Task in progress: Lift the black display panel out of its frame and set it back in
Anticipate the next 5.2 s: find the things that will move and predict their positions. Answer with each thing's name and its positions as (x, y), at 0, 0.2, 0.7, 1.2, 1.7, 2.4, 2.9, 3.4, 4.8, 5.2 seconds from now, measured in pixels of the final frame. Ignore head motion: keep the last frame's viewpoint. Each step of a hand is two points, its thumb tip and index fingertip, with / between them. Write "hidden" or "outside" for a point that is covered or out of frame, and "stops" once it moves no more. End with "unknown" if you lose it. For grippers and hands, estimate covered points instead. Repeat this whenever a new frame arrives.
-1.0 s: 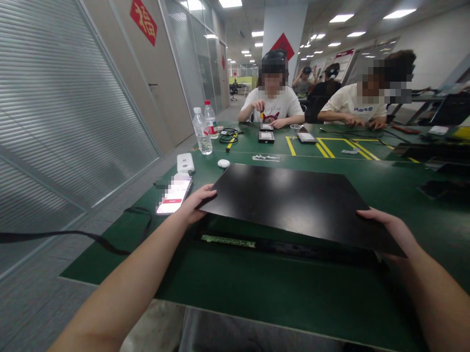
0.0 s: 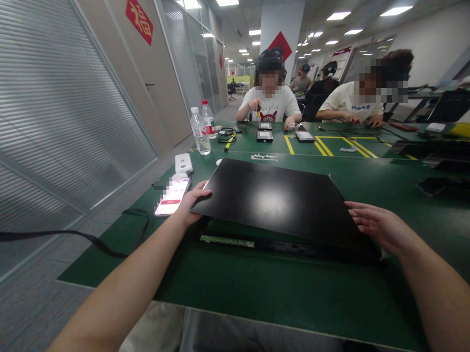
left hand: (212, 194)/(213, 183) (213, 192)/(212, 183) (218, 192)/(212, 184) (222, 197)/(215, 187) (224, 199)/(218, 190) (222, 199)/(218, 189) (223, 199)/(219, 189) stops
right hand: (351, 215)/(347, 202) (355, 212)/(351, 201) (350, 209)/(346, 201) (352, 208)/(350, 202) (351, 211)/(350, 207) (349, 211)/(348, 208) stops

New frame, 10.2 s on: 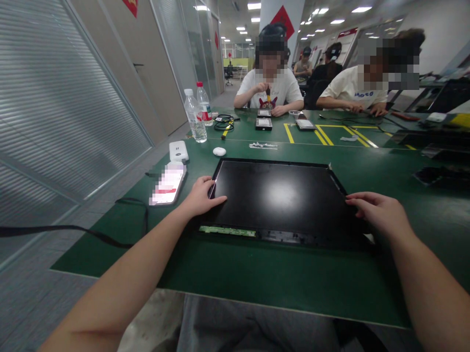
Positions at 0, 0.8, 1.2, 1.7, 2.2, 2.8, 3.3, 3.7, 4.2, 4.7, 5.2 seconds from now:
left hand: (225, 198)/(218, 186) (226, 197)/(221, 185) (226, 211)/(229, 197) (221, 221)/(231, 204) (219, 222)/(232, 204) (220, 222)/(232, 208) (223, 200)/(225, 191) (213, 192)/(218, 186) (211, 193)/(219, 186) (212, 193)/(219, 187) (211, 191)/(212, 186)
right hand: (349, 200)/(347, 200) (348, 200)/(346, 201) (348, 201)/(345, 200) (332, 209)/(322, 199) (332, 209)/(321, 202) (332, 208)/(322, 202) (335, 205)/(327, 200) (344, 203)/(340, 199) (349, 207)/(339, 199) stops

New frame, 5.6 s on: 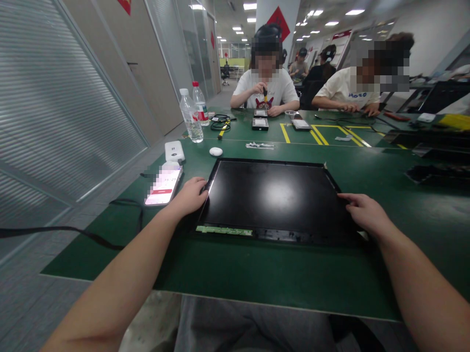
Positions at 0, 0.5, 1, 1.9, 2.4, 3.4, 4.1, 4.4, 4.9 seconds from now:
black display panel: (272, 195) (272, 195) (272, 192) (272, 188) (272, 190) (272, 189) (271, 179) (291, 180) (329, 176)
left hand: (208, 191)/(211, 186) (207, 192)/(210, 185) (207, 187)/(214, 181) (213, 186)/(206, 170) (217, 186)/(213, 178) (217, 187)/(213, 178) (205, 172)/(205, 167) (205, 172)/(207, 169) (213, 177)/(210, 172)
right hand: (345, 206)/(334, 197) (346, 208)/(335, 197) (345, 207)/(336, 197) (346, 205)/(337, 197) (346, 207)/(335, 197) (345, 205)/(336, 197) (346, 195)/(347, 190) (368, 192)/(365, 186) (389, 194)/(398, 189)

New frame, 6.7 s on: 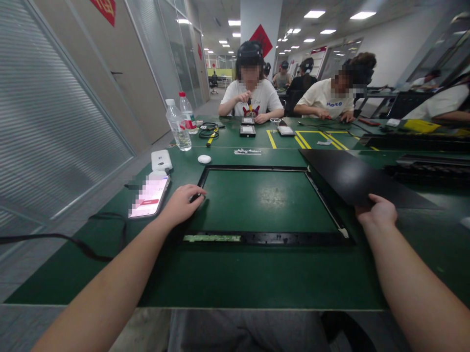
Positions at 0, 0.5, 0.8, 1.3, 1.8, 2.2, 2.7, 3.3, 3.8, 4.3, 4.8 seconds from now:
black display panel: (357, 177) (354, 177) (355, 178) (355, 177) (355, 177) (355, 175) (319, 174) (270, 191) (249, 184) (257, 191) (260, 195)
left hand: (205, 198)/(207, 197) (206, 199)/(208, 199) (206, 200)/(209, 199) (203, 198)/(206, 196) (200, 198)/(205, 195) (201, 193)/(204, 192) (185, 177)/(194, 180) (200, 188)/(204, 181) (192, 182)/(193, 174) (206, 193)/(202, 182) (211, 197)/(206, 187)
right hand: (364, 198)/(375, 194) (363, 198)/(372, 191) (363, 198)/(373, 192) (363, 197)/(371, 189) (365, 197)/(373, 190) (372, 192)/(383, 190) (370, 190)/(371, 183) (331, 192)/(335, 198) (332, 194)/(325, 181) (328, 193)/(332, 181) (326, 194)/(328, 184)

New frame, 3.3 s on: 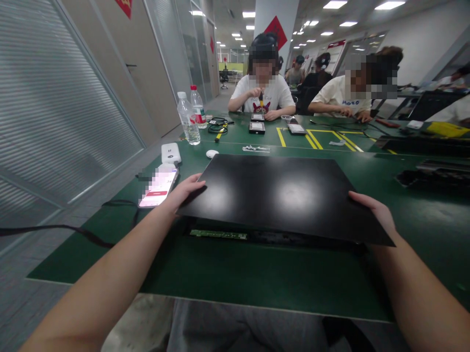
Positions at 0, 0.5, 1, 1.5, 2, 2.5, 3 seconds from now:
black display panel: (278, 190) (257, 181) (264, 189) (267, 194) stops
left hand: (208, 182)/(211, 176) (200, 176)/(201, 168) (213, 187)/(210, 176) (218, 192)/(213, 182) (212, 193)/(214, 181) stops
right hand: (343, 194)/(347, 201) (344, 197)/(337, 183) (340, 195)/(344, 183) (338, 197)/(340, 186) (337, 197)/(339, 189) (336, 199)/(335, 193) (334, 200)/(332, 195)

